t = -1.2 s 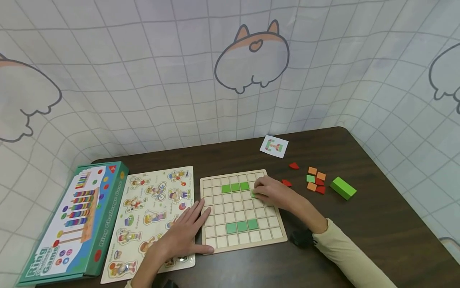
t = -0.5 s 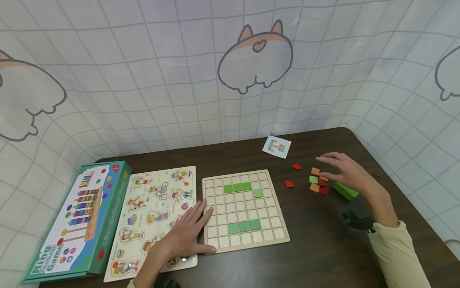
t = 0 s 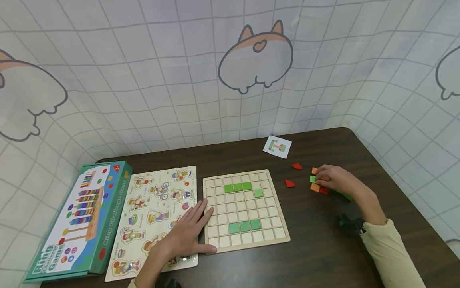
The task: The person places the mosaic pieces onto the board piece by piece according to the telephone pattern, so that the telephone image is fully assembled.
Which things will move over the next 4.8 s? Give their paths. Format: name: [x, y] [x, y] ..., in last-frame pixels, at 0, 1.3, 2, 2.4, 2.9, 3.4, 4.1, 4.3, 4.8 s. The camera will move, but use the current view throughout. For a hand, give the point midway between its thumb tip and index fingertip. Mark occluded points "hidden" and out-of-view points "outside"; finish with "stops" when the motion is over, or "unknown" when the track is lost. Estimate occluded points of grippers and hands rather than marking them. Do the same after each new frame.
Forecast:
light green square tile: [313, 178] [224, 198] [219, 200] stops
right hand: [312, 182] [225, 197] [222, 202] [267, 176] [299, 173] [288, 182] [298, 176] [312, 172] [309, 175]

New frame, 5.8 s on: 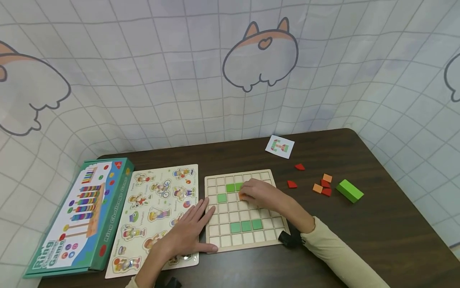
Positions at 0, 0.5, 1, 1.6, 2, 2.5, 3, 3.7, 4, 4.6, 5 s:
orange square tile: [318, 188] [318, 188] [318, 188] [316, 188] [314, 187] [279, 183] [246, 197] [242, 205] stops
right hand: [240, 196] [239, 196] [248, 191] [312, 190] [310, 191] [276, 186] [245, 198] [241, 205] [240, 206] [275, 182] [316, 171]

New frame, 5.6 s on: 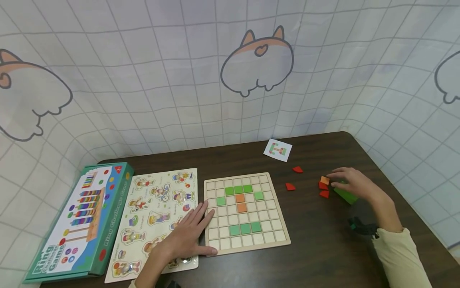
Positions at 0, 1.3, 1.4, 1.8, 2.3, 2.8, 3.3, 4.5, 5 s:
orange square tile: [324, 180] [250, 215] [241, 216] stops
red quarter-circle tile: [323, 186] [323, 186] [323, 186] [323, 186] [323, 186] [323, 186] [323, 186] [257, 214] [252, 216]
right hand: [325, 180] [253, 210] [243, 218] [243, 217] [242, 218] [255, 207] [314, 180] [255, 213] [249, 216]

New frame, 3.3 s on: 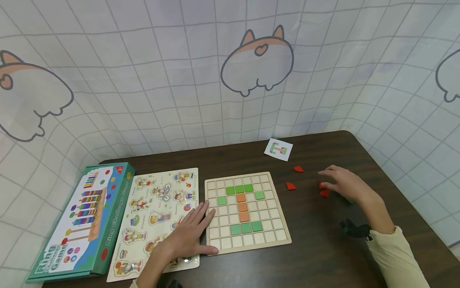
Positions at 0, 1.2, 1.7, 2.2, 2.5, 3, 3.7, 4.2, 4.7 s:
red quarter-circle tile: [322, 186] [258, 213] stops
red quarter-circle tile: [290, 186] [290, 186] [290, 186] [290, 186] [290, 186] [290, 186] [290, 185] [256, 202] [246, 202]
right hand: [315, 179] [255, 213] [250, 215] [252, 217] [253, 216] [260, 205] [286, 185] [255, 202] [245, 202]

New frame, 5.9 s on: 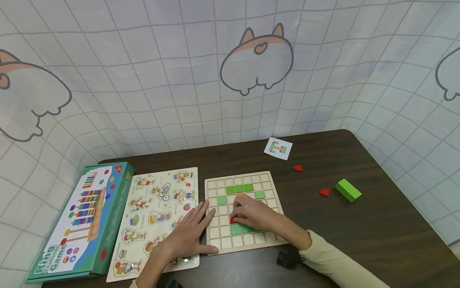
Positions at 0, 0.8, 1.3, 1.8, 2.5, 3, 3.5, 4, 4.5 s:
red quarter-circle tile: [298, 168] [298, 168] [298, 168] [298, 168] [298, 168] [298, 169] [294, 165] [257, 186] [256, 187]
right hand: [231, 217] [240, 210] [252, 213] [269, 189] [292, 170] [294, 171] [290, 164] [255, 181] [255, 185]

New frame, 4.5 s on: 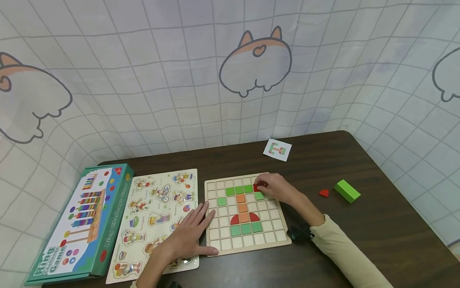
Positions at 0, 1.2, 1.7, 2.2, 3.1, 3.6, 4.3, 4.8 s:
red quarter-circle tile: [324, 193] [324, 193] [324, 193] [292, 188] [231, 180] [223, 182] [221, 193] [221, 194]
right hand: [254, 186] [310, 186] [317, 192] unknown

